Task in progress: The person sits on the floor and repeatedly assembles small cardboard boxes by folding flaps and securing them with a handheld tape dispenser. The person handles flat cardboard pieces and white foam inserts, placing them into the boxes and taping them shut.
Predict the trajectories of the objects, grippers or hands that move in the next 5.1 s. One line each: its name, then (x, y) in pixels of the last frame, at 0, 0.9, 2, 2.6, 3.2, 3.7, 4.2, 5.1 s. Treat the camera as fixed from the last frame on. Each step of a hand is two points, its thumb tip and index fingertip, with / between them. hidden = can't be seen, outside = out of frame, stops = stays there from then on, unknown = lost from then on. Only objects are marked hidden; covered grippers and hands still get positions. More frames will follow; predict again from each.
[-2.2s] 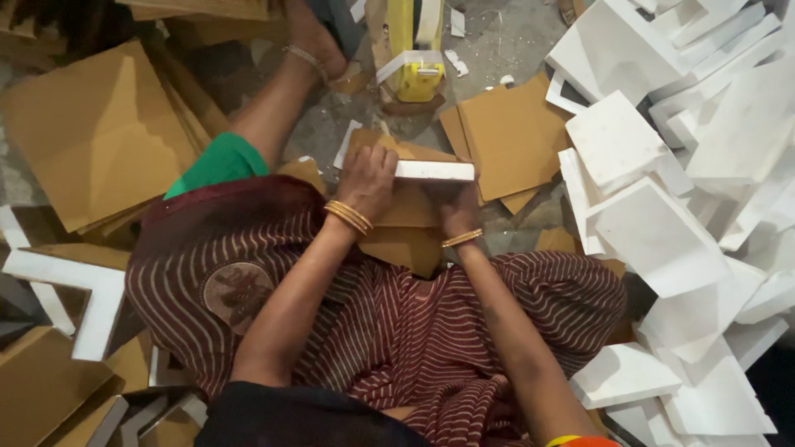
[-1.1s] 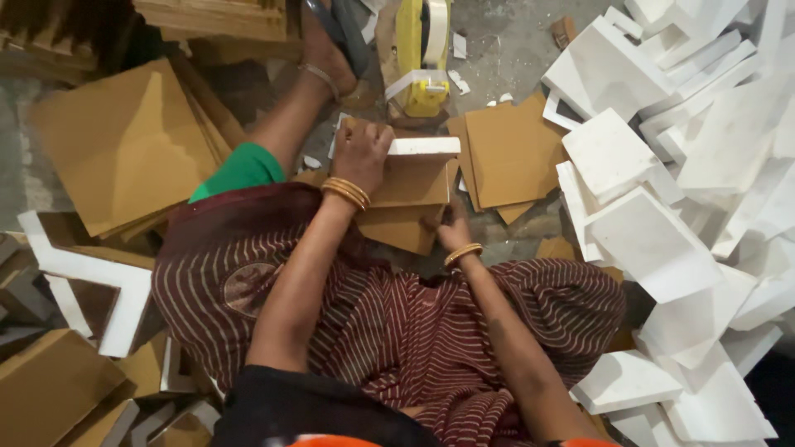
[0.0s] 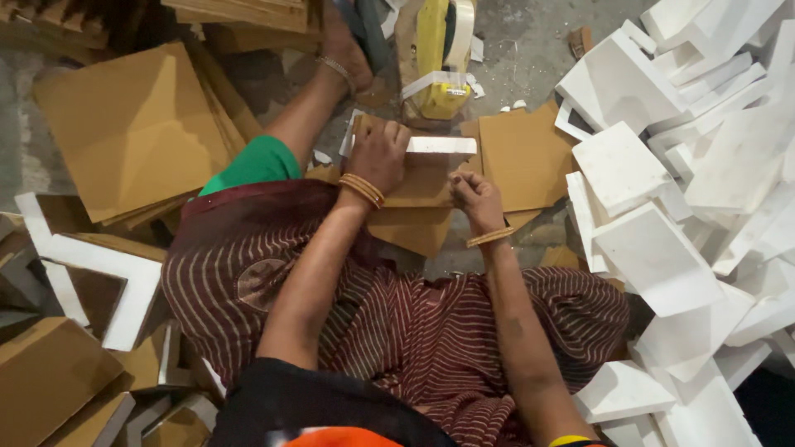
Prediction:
cardboard-covered foam corner piece: (416, 174) (421, 172) (430, 189) (453, 185) (480, 178) (479, 172) (469, 177) (467, 197)
left hand: (397, 153)/(402, 139) (396, 155)/(403, 132) (383, 157)/(393, 148) (397, 165)/(409, 143) (433, 159)/(432, 137) (449, 161)/(434, 143) (425, 167)/(425, 141) (423, 177)/(428, 158)
right hand: (455, 177)/(451, 180) (455, 115)/(452, 117) (481, 188)/(482, 162) (466, 74)/(461, 77) (445, 171)/(443, 170) (442, 178)/(438, 181) (454, 123)/(453, 124) (463, 182)/(467, 153)

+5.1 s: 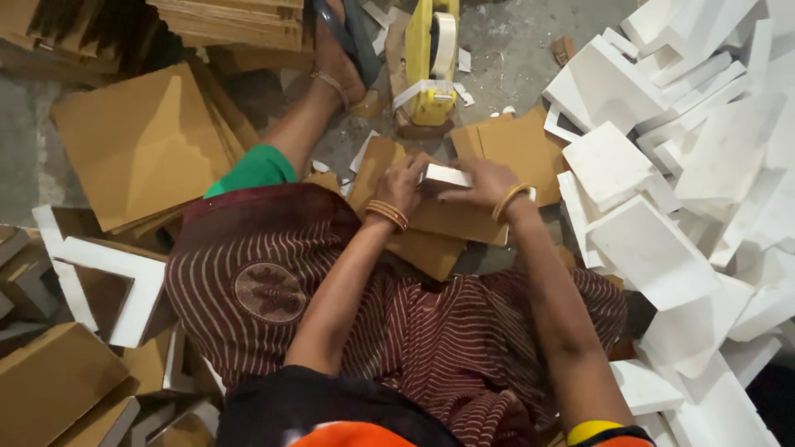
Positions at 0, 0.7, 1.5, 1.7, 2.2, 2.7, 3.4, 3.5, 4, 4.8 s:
cardboard-covered foam corner piece: (460, 205) (404, 187) (400, 187) (402, 189) (401, 191) (403, 191) (408, 192) (408, 194) (437, 195) (463, 179)
left hand: (417, 187)/(421, 168) (419, 174)/(421, 153) (419, 164)/(418, 146) (421, 166)/(422, 154) (420, 169)/(422, 157) (417, 173)/(423, 157) (429, 181)/(435, 171) (429, 178)/(434, 169) (393, 169)/(401, 157) (417, 159)/(425, 133)
right hand: (454, 190)/(458, 162) (451, 227)/(463, 205) (461, 154)/(458, 155) (447, 189)/(442, 190) (448, 185)/(454, 180) (443, 139)/(437, 136) (462, 171)/(464, 157) (452, 194)/(457, 176) (470, 108)/(470, 102) (430, 178)/(426, 173)

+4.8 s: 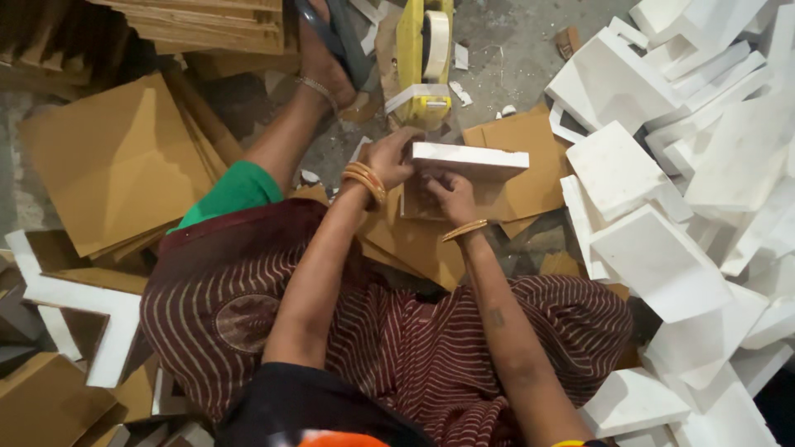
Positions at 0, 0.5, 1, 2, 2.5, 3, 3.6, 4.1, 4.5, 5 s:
cardboard-covered foam corner piece: (462, 180) (463, 180) (457, 192) (458, 199) (442, 185) (483, 139) hidden hidden hidden hidden
small brown cardboard sheet: (537, 168) (537, 168) (537, 168) (537, 168) (537, 168) (537, 168) (537, 168) (529, 162) (550, 154) (559, 192)
left hand: (413, 161)/(421, 133) (420, 168)/(415, 142) (409, 171)/(415, 151) (438, 191)/(432, 142) (415, 179)/(411, 141) (408, 218)/(398, 192) (397, 226)/(390, 198) (404, 233)/(394, 188) (406, 230)/(398, 188) (411, 227)/(403, 189)
right hand: (427, 179)/(424, 173) (444, 168)/(451, 168) (431, 146)/(433, 140) (475, 197)/(469, 165) (479, 193)/(474, 161) (495, 188)/(500, 175) (432, 205)/(430, 182) (527, 192)/(561, 174) (560, 171)/(566, 167) (682, 228)/(730, 200)

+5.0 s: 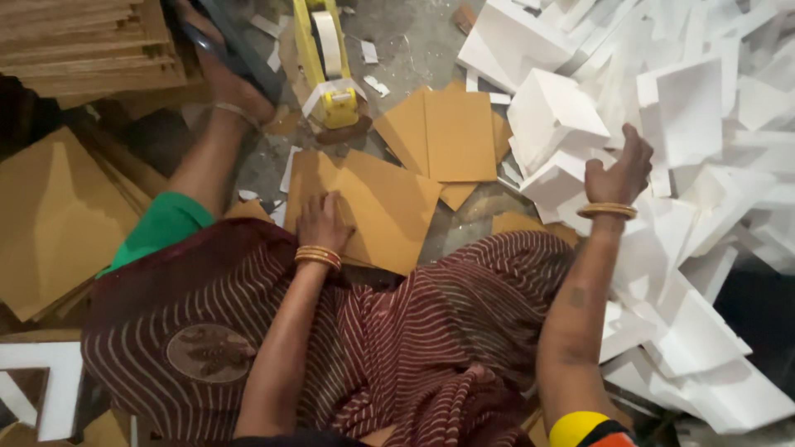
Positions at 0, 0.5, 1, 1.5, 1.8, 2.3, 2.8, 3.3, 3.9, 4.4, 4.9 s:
white L-shaped foam insert: (565, 192) (578, 193) (497, 155) (385, 225) (388, 235) (383, 230) (343, 197) stops
white L-shaped foam insert: (555, 118) (555, 118) (458, 114) (451, 105) (451, 105) (451, 105) (451, 105) (451, 105) (476, 77) hidden hidden
small brown cardboard sheet: (460, 137) (460, 137) (460, 137) (460, 137) (460, 137) (460, 137) (460, 137) (460, 137) (460, 137) (451, 128) (447, 114)
large brown cardboard sheet: (379, 211) (379, 211) (379, 211) (379, 211) (398, 194) (394, 190) (339, 167) hidden hidden hidden hidden
left hand: (354, 227)/(336, 193) (354, 225)/(338, 191) (352, 233)/(332, 198) (319, 205)/(317, 191) (379, 172)/(377, 165) (376, 180)/(367, 165) (321, 190)/(320, 168) (338, 192)/(320, 162) (338, 193)/(323, 173) (331, 192)/(322, 162) (330, 191)/(322, 172)
right hand: (596, 164)/(627, 127) (587, 181)/(612, 153) (493, 209)/(520, 183) (387, 275)/(378, 229) (378, 280)/(375, 228) (374, 265)/(367, 219) (343, 241)/(340, 206) (366, 182)/(386, 150) (513, 107)/(526, 85) (474, 140)/(499, 124) (473, 134)/(487, 128)

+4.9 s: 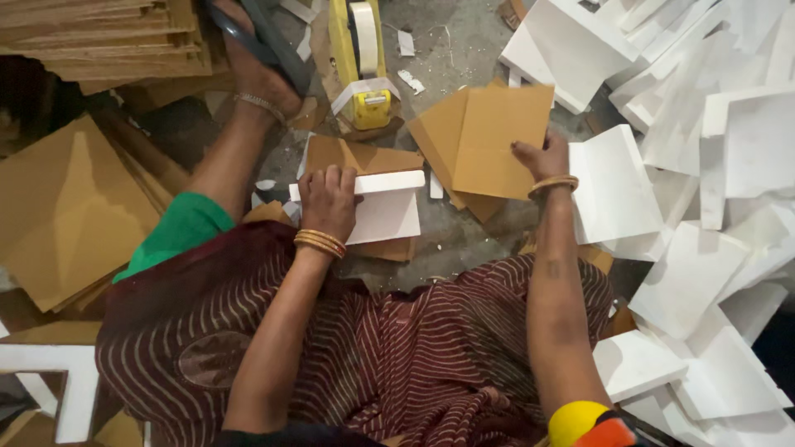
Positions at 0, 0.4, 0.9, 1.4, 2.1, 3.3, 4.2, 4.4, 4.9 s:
white L-shaped foam insert: (370, 204) (373, 205) (374, 203) (379, 176) (376, 176) (364, 171) (346, 164) (347, 158) (363, 154)
small brown cardboard sheet: (501, 140) (465, 177) (455, 176) (357, 229) (360, 223) (345, 222) (338, 209) (336, 203) (352, 197)
left hand: (357, 196)/(350, 176) (362, 197)/(351, 176) (353, 194)/(350, 169) (360, 191)/(361, 162) (354, 201)/(349, 171) (321, 191)/(312, 171) (339, 167)/(339, 147) (346, 161)/(345, 147) (350, 162)/(352, 147)
right hand: (515, 142)/(530, 136) (480, 187)/(478, 174) (485, 178)/(489, 157) (382, 245)/(368, 217) (422, 199)/(443, 163) (394, 176)/(415, 153) (392, 82)/(391, 88) (406, 160)/(405, 164) (412, 166)/(415, 162)

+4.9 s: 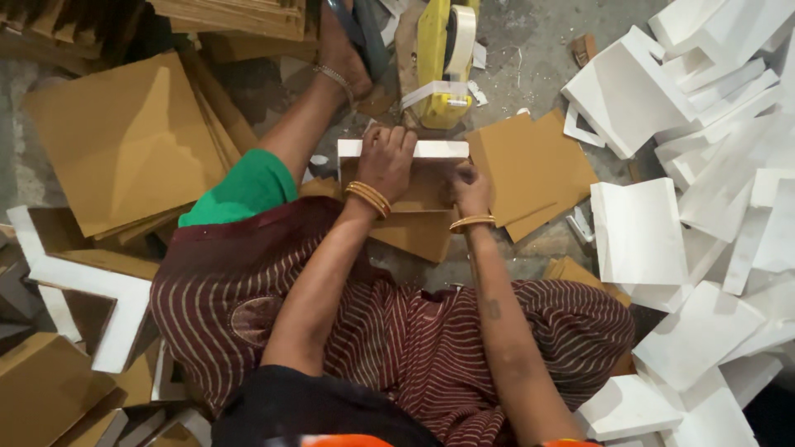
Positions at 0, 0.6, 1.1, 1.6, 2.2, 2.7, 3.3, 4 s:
white L-shaped foam insert: (412, 150) (411, 148) (424, 175) (439, 165) (450, 164) (479, 156) (483, 157) (478, 178)
small brown cardboard sheet: (412, 186) (415, 185) (424, 210) (428, 200) (441, 200) (471, 194) (460, 193) (462, 211)
left hand: (405, 155)/(410, 141) (402, 157)/(408, 136) (418, 180)/(431, 164) (382, 163)/(398, 145) (393, 168)/(404, 149) (428, 170)/(440, 144) (422, 173)/(427, 144) (417, 177)/(423, 165)
right hand: (452, 173)/(455, 171) (444, 126)/(439, 121) (467, 177)/(462, 168) (480, 193)/(478, 164) (467, 115)/(467, 115) (438, 180)/(434, 175) (454, 127)/(459, 126) (465, 156)/(468, 155)

